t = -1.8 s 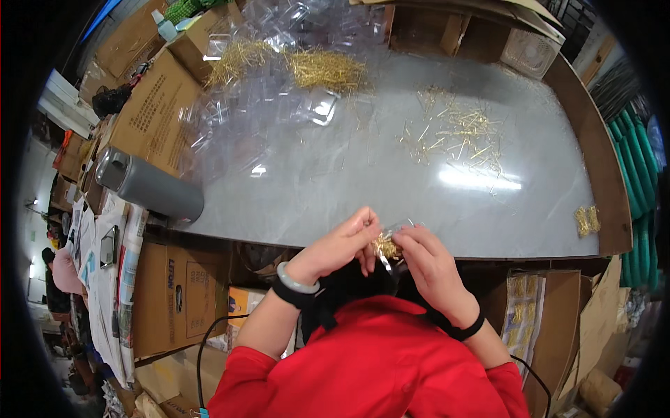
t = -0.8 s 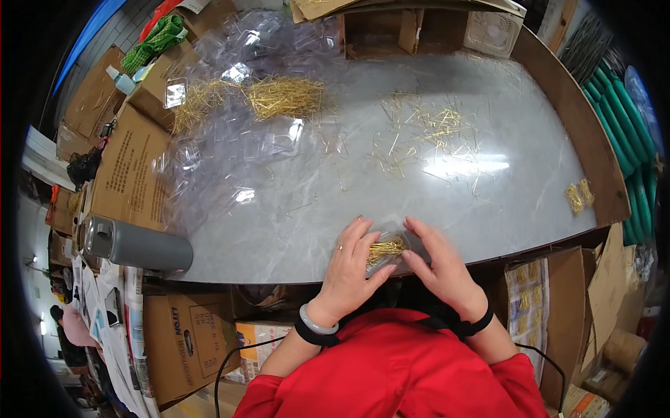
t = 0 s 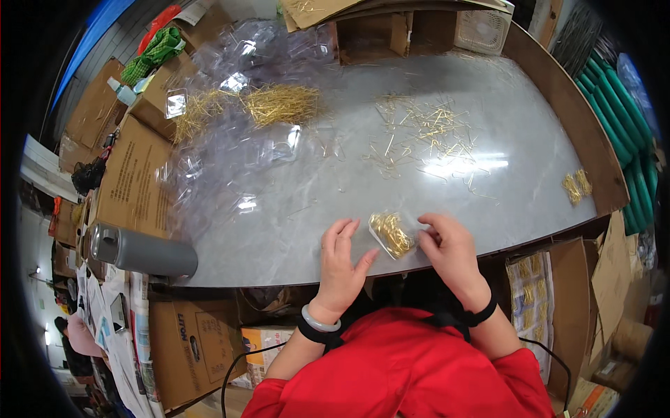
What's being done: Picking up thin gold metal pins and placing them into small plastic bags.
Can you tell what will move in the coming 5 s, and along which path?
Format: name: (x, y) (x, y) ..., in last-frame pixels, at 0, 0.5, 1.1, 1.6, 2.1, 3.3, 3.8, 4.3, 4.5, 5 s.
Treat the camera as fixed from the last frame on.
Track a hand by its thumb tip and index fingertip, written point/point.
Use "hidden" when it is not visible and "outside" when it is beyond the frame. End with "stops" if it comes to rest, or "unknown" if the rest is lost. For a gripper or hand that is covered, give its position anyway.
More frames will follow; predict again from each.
small clear plastic tray of gold pins: (393, 235) (409, 235) (401, 246) (399, 253) (393, 254) (398, 242) (401, 238) (400, 239) (401, 241) (409, 235)
left hand: (374, 252)/(352, 218) (409, 259)/(390, 215) (402, 268)/(397, 229) (398, 270)/(394, 231) (397, 270)/(395, 230) (345, 239)/(347, 202) (399, 259)/(395, 224) (398, 260)/(396, 227) (399, 260)/(396, 228) (407, 260)/(401, 227)
right hand: (421, 235)/(420, 222) (437, 232)/(436, 216) (421, 230)/(422, 225) (403, 261)/(410, 233) (407, 248)/(411, 233) (391, 263)/(400, 226) (413, 233)/(415, 215) (416, 238)/(414, 234) (418, 240)/(413, 237) (420, 234)/(418, 222)

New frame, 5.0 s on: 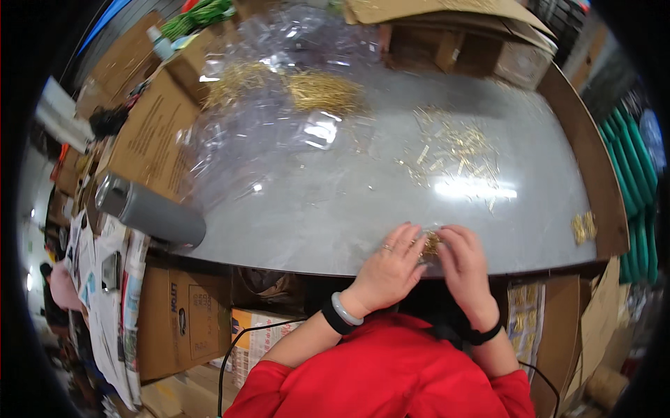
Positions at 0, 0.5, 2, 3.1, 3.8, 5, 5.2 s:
small clear plastic tray of gold pins: (429, 246) (434, 254) (361, 195) stops
small bunch of thin gold pins: hidden hidden (438, 212) (415, 240) (422, 251) (430, 246) (416, 246)
left hand: (421, 269)/(422, 237) (432, 272)/(432, 240) (390, 271)/(393, 257) (395, 264)/(387, 216) (414, 267)/(424, 237) (421, 257)/(424, 230) (414, 257)/(412, 225)
right hand: (441, 246)/(441, 234) (357, 217)/(345, 188) (434, 237)/(435, 215) (434, 255)/(439, 229) (436, 227)/(441, 210) (426, 274)/(436, 224) (423, 268)/(426, 230)

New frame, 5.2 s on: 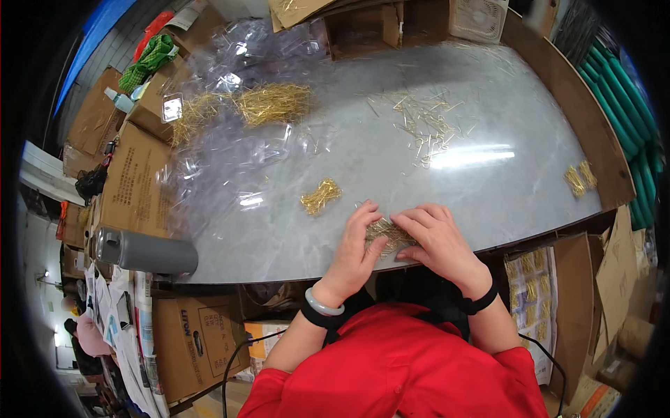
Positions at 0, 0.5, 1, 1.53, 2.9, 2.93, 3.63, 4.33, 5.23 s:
small bunch of thin gold pins: (388, 234) (382, 232) (385, 228) (392, 231) (410, 226) (411, 225) (413, 231) (410, 232) (389, 240)
left hand: (389, 246)/(379, 214) (374, 249)/(365, 221) (372, 233)/(378, 207) (385, 255)/(384, 211) (408, 245)/(406, 224) (407, 244)/(405, 224) (404, 245)/(401, 211) (404, 244)/(400, 221) (395, 261)/(388, 206)
right hand: (402, 255)/(394, 216) (391, 254)/(390, 220) (396, 252)/(390, 218) (399, 244)/(393, 218) (430, 231)/(429, 217) (430, 231)/(429, 216) (439, 233)/(441, 221) (426, 228)/(410, 203) (405, 243)/(400, 226)

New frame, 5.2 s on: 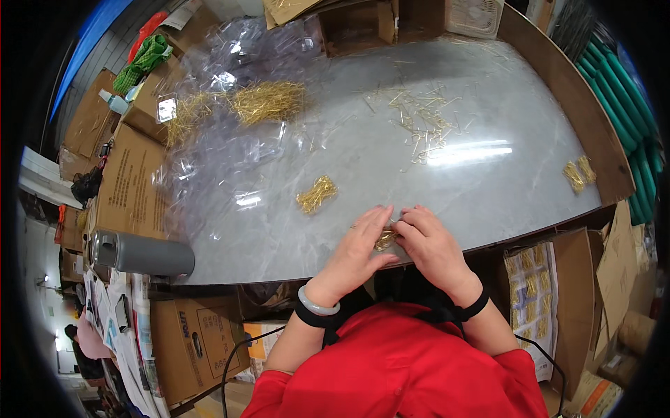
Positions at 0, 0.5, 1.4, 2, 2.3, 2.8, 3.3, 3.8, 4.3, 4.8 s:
small bunch of thin gold pins: (386, 238) (386, 237) (390, 229) (390, 228) (390, 231) (399, 237) (402, 231) stops
left hand: (393, 259)/(385, 203) (378, 251)/(375, 229) (370, 260)/(352, 222) (410, 272)/(369, 223) (388, 255)/(380, 203) (391, 248)/(392, 224) (385, 239)/(392, 213) (408, 247)/(396, 204) (403, 253)/(401, 238) (398, 254)/(394, 242)
right hand: (403, 241)/(397, 224) (399, 247)/(395, 228) (399, 249)/(396, 225) (396, 247)/(400, 232) (399, 248)/(401, 235) (399, 251)/(402, 224) (397, 259)/(399, 208) (409, 246)/(403, 206) (412, 247)/(414, 229) (415, 244)/(409, 225)

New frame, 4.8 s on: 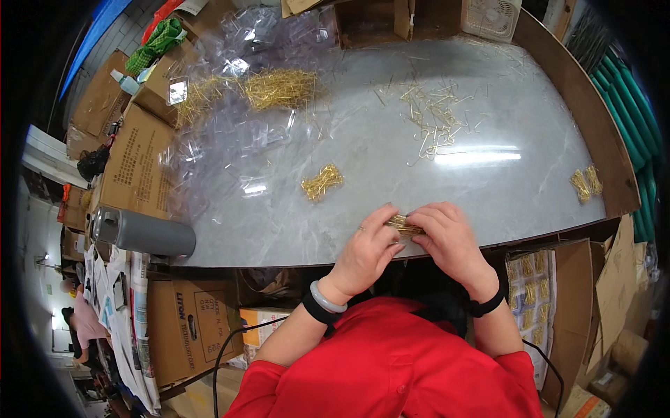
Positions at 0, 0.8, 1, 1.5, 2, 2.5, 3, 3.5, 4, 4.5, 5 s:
small clear plastic tray of gold pins: (321, 182) (321, 182) (321, 182) (321, 182) (321, 182) (321, 182) (313, 204) (373, 284) (363, 277) (371, 231) (388, 231)
small bunch of thin gold pins: (404, 225) (406, 230) (404, 233) (391, 231) (386, 230) (393, 226) (395, 224) (381, 234) (368, 273) hidden hidden
left hand: (399, 248)/(397, 236) (393, 245)/(395, 217) (391, 244)/(397, 218) (391, 241)/(393, 217) (373, 244)/(368, 239) (298, 208)/(298, 207) (296, 215)/(300, 218) (356, 286)/(356, 289) (354, 278)/(354, 278) (371, 238)/(360, 203) (385, 247)/(376, 211)
right hand: (418, 239)/(413, 219) (411, 243)/(410, 206) (414, 241)/(407, 218) (409, 243)/(401, 214) (411, 244)/(398, 222) (417, 242)/(405, 220) (420, 239)/(409, 220) (407, 246)/(394, 229) (388, 278)/(375, 268) (390, 235)/(379, 216) (413, 241)/(412, 213)

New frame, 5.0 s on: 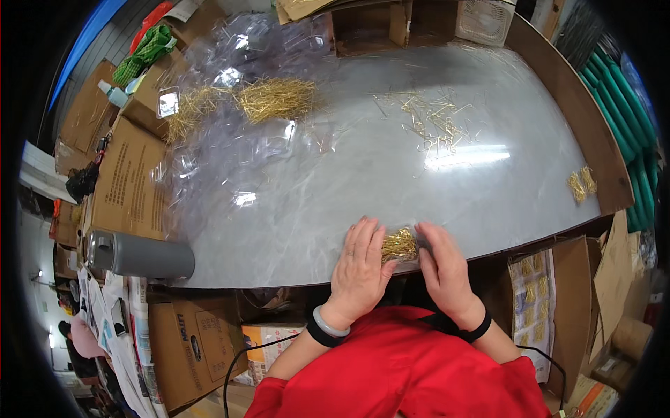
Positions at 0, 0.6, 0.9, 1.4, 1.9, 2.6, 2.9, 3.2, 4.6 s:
small clear plastic tray of gold pins: (399, 246) (398, 242) (397, 243) (390, 243) (401, 241) (402, 230) (410, 225) (414, 231) (407, 239)
left hand: (393, 260)/(383, 226) (393, 257)/(387, 232) (391, 257)/(386, 230) (390, 256)/(388, 233) (391, 248)/(392, 222) (401, 241)/(385, 219) (405, 239)/(396, 212) (410, 250)/(399, 219) (407, 254)/(396, 228)
right hand: (421, 253)/(420, 226) (417, 252)/(421, 243) (419, 241)/(419, 234) (393, 260)/(395, 220) (414, 220)/(410, 206) (415, 254)/(412, 238) (433, 212)/(433, 205) (434, 221)/(436, 220) (429, 238)/(431, 232)

